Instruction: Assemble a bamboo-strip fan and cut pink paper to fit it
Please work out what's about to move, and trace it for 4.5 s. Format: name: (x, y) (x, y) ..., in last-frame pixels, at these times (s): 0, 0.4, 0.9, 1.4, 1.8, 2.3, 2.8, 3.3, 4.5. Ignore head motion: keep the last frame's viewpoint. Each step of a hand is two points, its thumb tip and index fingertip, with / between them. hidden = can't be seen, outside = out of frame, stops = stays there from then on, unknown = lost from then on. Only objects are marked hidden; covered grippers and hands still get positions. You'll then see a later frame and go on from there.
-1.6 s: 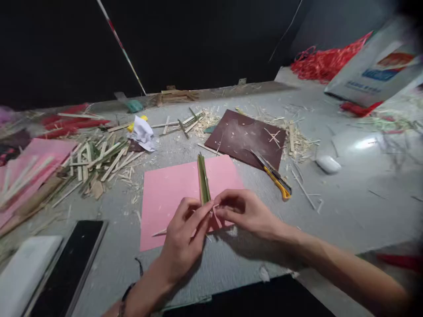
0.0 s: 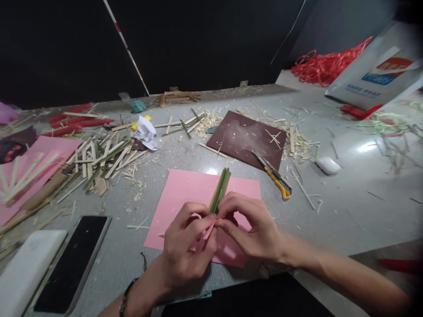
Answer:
green bamboo-strip fan on a thin stick: (218, 195) (216, 195) (221, 199) (223, 195) (214, 196) (222, 208) (225, 208) (222, 205) (219, 202)
pink paper sheet: (204, 210) (202, 210) (205, 209) (206, 208) (207, 217) (215, 226) (222, 235) (217, 232) (209, 212)
narrow pink paper strip: (213, 225) (211, 225) (217, 227) (220, 223) (222, 223) (226, 240) (238, 246) (228, 233) (222, 229)
left hand: (210, 228)/(221, 224) (211, 223)/(217, 228) (210, 229)/(218, 233) (208, 233)/(224, 226) (217, 224)/(225, 232) (226, 242)/(233, 261) (237, 249)/(240, 266) (235, 240)/(237, 244) (224, 227)/(228, 234)
right hand: (216, 225)/(218, 224) (211, 228)/(221, 228) (220, 231)/(216, 230) (222, 228)/(223, 225) (227, 227)/(223, 226) (230, 249)/(229, 247) (241, 261)/(239, 257) (232, 238)/(227, 227) (224, 231)/(224, 224)

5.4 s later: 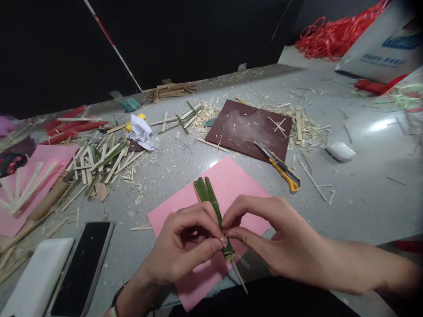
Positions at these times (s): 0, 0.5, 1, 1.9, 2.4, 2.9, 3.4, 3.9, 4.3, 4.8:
green bamboo-strip fan on a thin stick: (214, 210) (213, 212) (213, 212) (203, 214) (208, 210) (206, 196) (202, 197) (192, 191) (181, 185) (181, 185)
pink paper sheet: (206, 220) (206, 220) (206, 220) (206, 220) (206, 220) (200, 210) (201, 224) (193, 215) (184, 208) (184, 208)
narrow pink paper strip: (224, 240) (222, 245) (222, 240) (223, 243) (225, 238) (226, 206) (227, 187) (232, 177) stops
yellow glue stick: (135, 122) (135, 122) (135, 122) (135, 122) (135, 122) (135, 122) (135, 122) (135, 122) (135, 122) (113, 117)
left hand: (227, 241)/(227, 248) (226, 246)/(228, 254) (225, 246)/(220, 247) (220, 245)/(222, 254) (220, 241)/(227, 245) (218, 216)/(222, 195) (203, 204)/(222, 196) (189, 194)/(205, 193) (128, 122)/(120, 116) (117, 108)/(108, 106)
right hand: (226, 232)/(227, 235) (229, 236)/(224, 240) (232, 231)/(225, 236) (227, 237)/(226, 234) (228, 245)/(221, 240) (232, 192)/(231, 195) (230, 189)/(235, 182) (238, 177)/(239, 173) (240, 183)/(235, 182) (238, 177)/(235, 179)

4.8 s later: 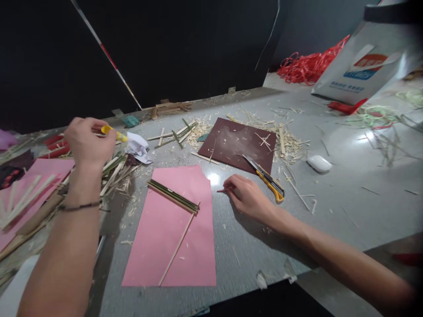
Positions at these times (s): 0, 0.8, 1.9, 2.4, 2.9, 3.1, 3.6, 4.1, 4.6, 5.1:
narrow pink paper strip: (221, 191) (222, 188) (222, 188) (222, 188) (222, 188) (222, 188) (220, 192) (210, 208) (217, 216) (208, 210)
yellow glue stick: (115, 135) (244, 207) (271, 228) (258, 240) (245, 253) (236, 196) (235, 190) (232, 202) (233, 210) (222, 214)
yellow glue stick cap: (106, 130) (219, 222) (159, 195) (135, 182) (134, 176) stops
left hand: (119, 127)/(111, 125) (227, 228)/(216, 228) (156, 197)/(154, 201) (132, 182)/(136, 182) (159, 188)/(168, 191) (166, 188)/(174, 189) (193, 198)/(196, 200) (205, 205)/(205, 214) (217, 217)/(216, 223) (206, 209)/(211, 208)
right hand: (227, 188)/(224, 190) (227, 224)/(232, 213) (266, 249)/(252, 238) unknown

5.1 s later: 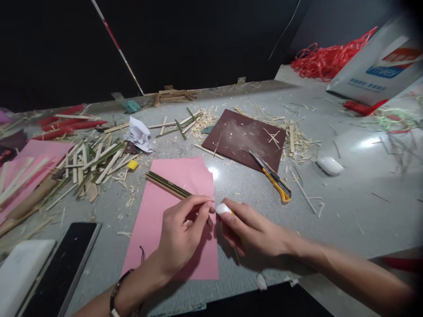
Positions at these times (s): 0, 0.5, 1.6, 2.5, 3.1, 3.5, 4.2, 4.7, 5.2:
narrow pink paper strip: (213, 208) (220, 211) (220, 220) (219, 223) (210, 205) (211, 205) (227, 234) (225, 247) (225, 229)
yellow glue stick: (225, 211) (228, 210) (232, 224) (230, 224) (246, 172) (243, 174) stops
left hand: (209, 206)/(216, 206) (214, 219)/(227, 212) (216, 228)/(226, 234) (215, 228)/(224, 237) (211, 205)/(211, 199) (214, 204)/(211, 202) (230, 236)/(226, 212) (232, 259)/(219, 225) (197, 196)/(178, 205)
right hand: (220, 215)/(227, 231) (221, 215)/(230, 229) (224, 233)/(228, 237) (223, 233)/(229, 239) (238, 174)/(239, 169) (235, 179)/(236, 172) (235, 232)/(225, 228) (222, 256)/(217, 249) (225, 230)/(225, 229)

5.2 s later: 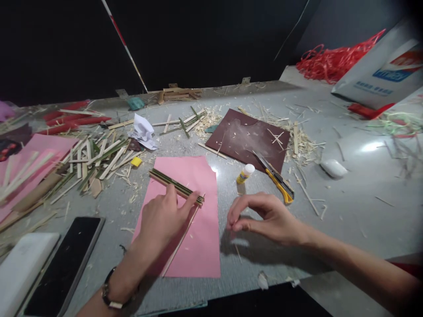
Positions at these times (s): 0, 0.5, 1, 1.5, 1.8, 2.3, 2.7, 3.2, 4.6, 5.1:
green bamboo-strip fan on a thin stick: (177, 187) (180, 183) (189, 182) (201, 190) (201, 189) (200, 189) (204, 191) (208, 193) (221, 196) (218, 195)
pink paper sheet: (179, 210) (182, 203) (196, 194) (199, 193) (200, 194) (202, 196) stops
narrow pink paper strip: (231, 227) (219, 202) (220, 207) (219, 217) (217, 212) (217, 213) (217, 218) (219, 224) (225, 221) (223, 217)
left hand: (201, 194)/(182, 202) (209, 201)/(204, 190) (214, 211)/(207, 196) (223, 223)/(217, 208) (223, 223)/(221, 211) (219, 222)/(222, 212) (216, 222)/(222, 219) (219, 223)/(221, 219) (231, 220)/(218, 219) (229, 218)/(216, 217)
right hand: (230, 229)/(231, 228) (221, 202)/(219, 204) (221, 209)/(220, 206) (220, 220)/(221, 217) (219, 218)/(219, 218) (219, 218)/(219, 218) (218, 224)/(218, 223) (224, 225)/(220, 226) (229, 224)/(227, 228) (232, 220)/(224, 222)

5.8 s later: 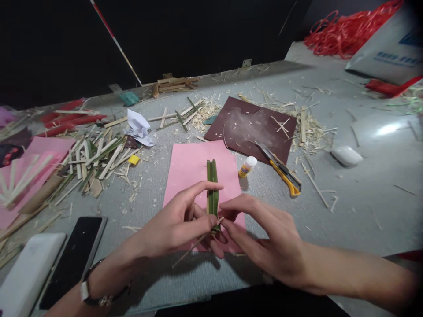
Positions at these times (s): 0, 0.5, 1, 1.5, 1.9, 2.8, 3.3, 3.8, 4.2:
green bamboo-strip fan on a thin stick: (213, 197) (205, 192) (206, 186) (200, 183) (200, 188) (197, 197) (193, 193) (193, 185) (193, 185)
pink paper sheet: (205, 192) (196, 187) (197, 188) (195, 187) (193, 189) (176, 187) (174, 187) (171, 183) (171, 183)
narrow pink paper strip: (221, 214) (219, 211) (218, 213) (217, 218) (221, 219) (212, 222) (219, 219) (219, 218) (211, 222)
left hand: (226, 218)/(224, 189) (226, 210)/(216, 185) (231, 222)/(215, 215) (225, 221)/(223, 224) (229, 224)/(227, 226) (216, 232)/(214, 208) (208, 227)/(208, 207) (219, 225)/(221, 233) (210, 223)/(213, 219)
right hand: (228, 224)/(221, 215) (223, 231)/(223, 203) (221, 217)/(222, 202) (226, 222)/(228, 206) (233, 226)/(229, 216) (211, 229)/(225, 220) (216, 211)/(222, 215) (215, 222)/(223, 219) (213, 232)/(219, 233)

